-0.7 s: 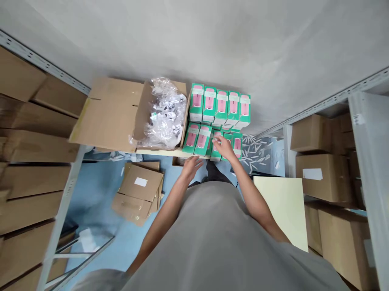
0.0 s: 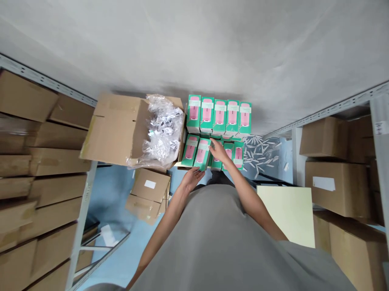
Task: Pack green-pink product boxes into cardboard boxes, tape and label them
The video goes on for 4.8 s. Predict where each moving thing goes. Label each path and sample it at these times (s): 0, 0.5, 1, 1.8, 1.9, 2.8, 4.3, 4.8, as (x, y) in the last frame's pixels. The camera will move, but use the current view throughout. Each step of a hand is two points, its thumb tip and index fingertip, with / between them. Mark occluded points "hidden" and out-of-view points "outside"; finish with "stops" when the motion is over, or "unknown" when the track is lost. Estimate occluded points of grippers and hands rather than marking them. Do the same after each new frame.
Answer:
green-pink product box: (202, 154) (228, 182) (288, 221) outside outside (360, 268) outside outside
left hand: (200, 168)/(198, 167) (217, 186)/(214, 183) unknown
right hand: (209, 146)/(207, 138) (241, 187)/(243, 178) (284, 240)/(294, 233) outside/(314, 282) outside/(317, 284) (342, 267)/(340, 263) outside/(360, 289) (358, 276)/(346, 266)

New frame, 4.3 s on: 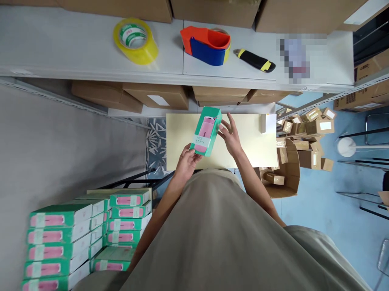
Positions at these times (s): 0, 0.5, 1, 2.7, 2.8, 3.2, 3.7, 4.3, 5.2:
green-pink product box: (207, 131) (209, 137) (209, 134) (180, 127) (181, 128) (178, 134) (174, 133) (177, 135) (177, 135)
left hand: (194, 149)/(193, 145) (197, 147)/(202, 148) (210, 156)/(200, 150) (170, 126)/(162, 117) (174, 135)/(166, 124) (180, 145)/(178, 147) (169, 156)/(169, 157) (110, 275)/(114, 270) outside
right hand: (220, 124)/(224, 111) (206, 119)/(210, 116) (223, 109)/(217, 119) unknown

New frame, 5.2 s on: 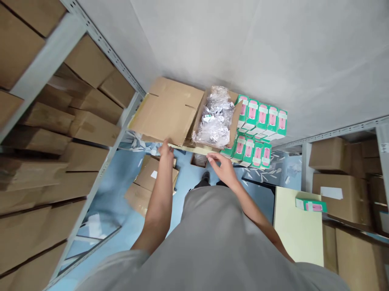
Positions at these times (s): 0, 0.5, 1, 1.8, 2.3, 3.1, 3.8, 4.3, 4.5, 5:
folding cardboard shipping box: (165, 111) (157, 100) (162, 107) (380, 207) outside outside outside outside outside outside
left hand: (169, 135)/(166, 141) (159, 124)/(154, 133) (161, 125)/(156, 132) (289, 180)/(279, 171) (318, 226)/(325, 221) (341, 242)/(332, 239) (353, 269)/(335, 257) (334, 261)/(334, 242) (336, 262)/(361, 257) (338, 258)/(334, 251)
right hand: (208, 158)/(205, 156) (210, 161)/(207, 159) (219, 163)/(216, 161) (357, 260)/(358, 257) outside outside outside outside outside outside

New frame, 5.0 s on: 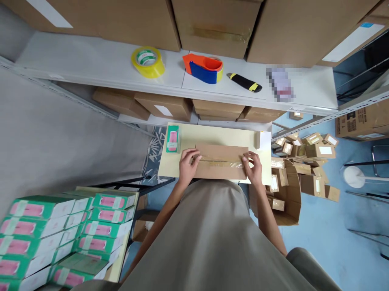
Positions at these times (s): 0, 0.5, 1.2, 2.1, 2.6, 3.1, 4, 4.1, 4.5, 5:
orange and blue tape dispenser: (204, 69) (204, 69) (202, 68) (219, 145) (213, 166) (217, 174) (226, 162) stops
left hand: (200, 156)/(198, 151) (198, 153)/(194, 143) (198, 92)/(200, 95) (202, 164)/(205, 165) (199, 159)/(202, 153) (187, 160)/(187, 163) (178, 160)/(180, 162) (179, 158)/(180, 161) (186, 155)/(187, 158) (190, 155)/(190, 151)
right hand: (243, 158)/(244, 155) (243, 156)/(240, 149) (206, 87)/(208, 73) (212, 162)/(213, 150) (212, 180)/(218, 169) (217, 187)/(226, 178) (221, 168)/(234, 167) (221, 168)/(234, 167) (218, 168)/(232, 169) (218, 167)/(232, 170)

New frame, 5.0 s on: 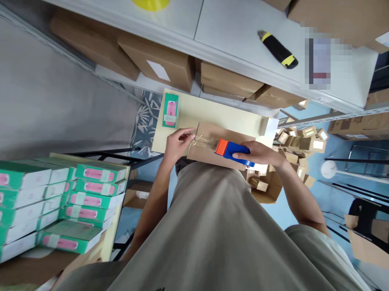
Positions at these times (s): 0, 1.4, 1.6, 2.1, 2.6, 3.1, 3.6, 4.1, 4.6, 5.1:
folding cardboard shipping box: (218, 146) (221, 150) (224, 150) (228, 149) (229, 150) (226, 149) (225, 148) (224, 120) (216, 135) (215, 133)
orange and blue tape dispenser: (235, 152) (238, 154) (238, 155) (293, 163) (271, 155) (254, 149) (258, 155) stops
left hand: (195, 136)/(195, 131) (207, 133)/(203, 121) (211, 131)/(210, 126) (209, 131)/(209, 125) (209, 131)/(208, 125) (197, 142)/(189, 132) (203, 142)/(194, 134) (193, 142)/(187, 133) (189, 139)/(187, 140) (194, 142)/(191, 135)
right hand: (230, 156)/(241, 159) (233, 158)/(246, 159) (231, 159)/(246, 159) (286, 163)/(296, 170) unknown

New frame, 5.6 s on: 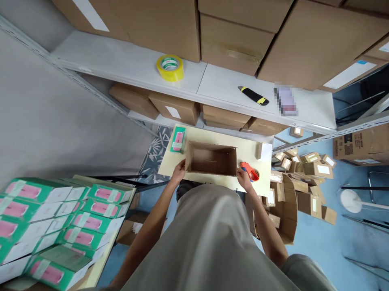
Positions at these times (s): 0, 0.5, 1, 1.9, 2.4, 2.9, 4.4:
folding cardboard shipping box: (211, 158) (213, 155) (205, 159) (21, 258) (58, 235) (57, 236) outside
left hand: (191, 163)/(190, 159) (184, 160)/(183, 154) (173, 174)/(172, 166) outside outside unknown
right hand: (234, 169)/(232, 171) (243, 161)/(241, 167) (232, 159)/(234, 164) (18, 233)/(70, 209) (5, 237)/(64, 209) (18, 228)/(71, 206) outside

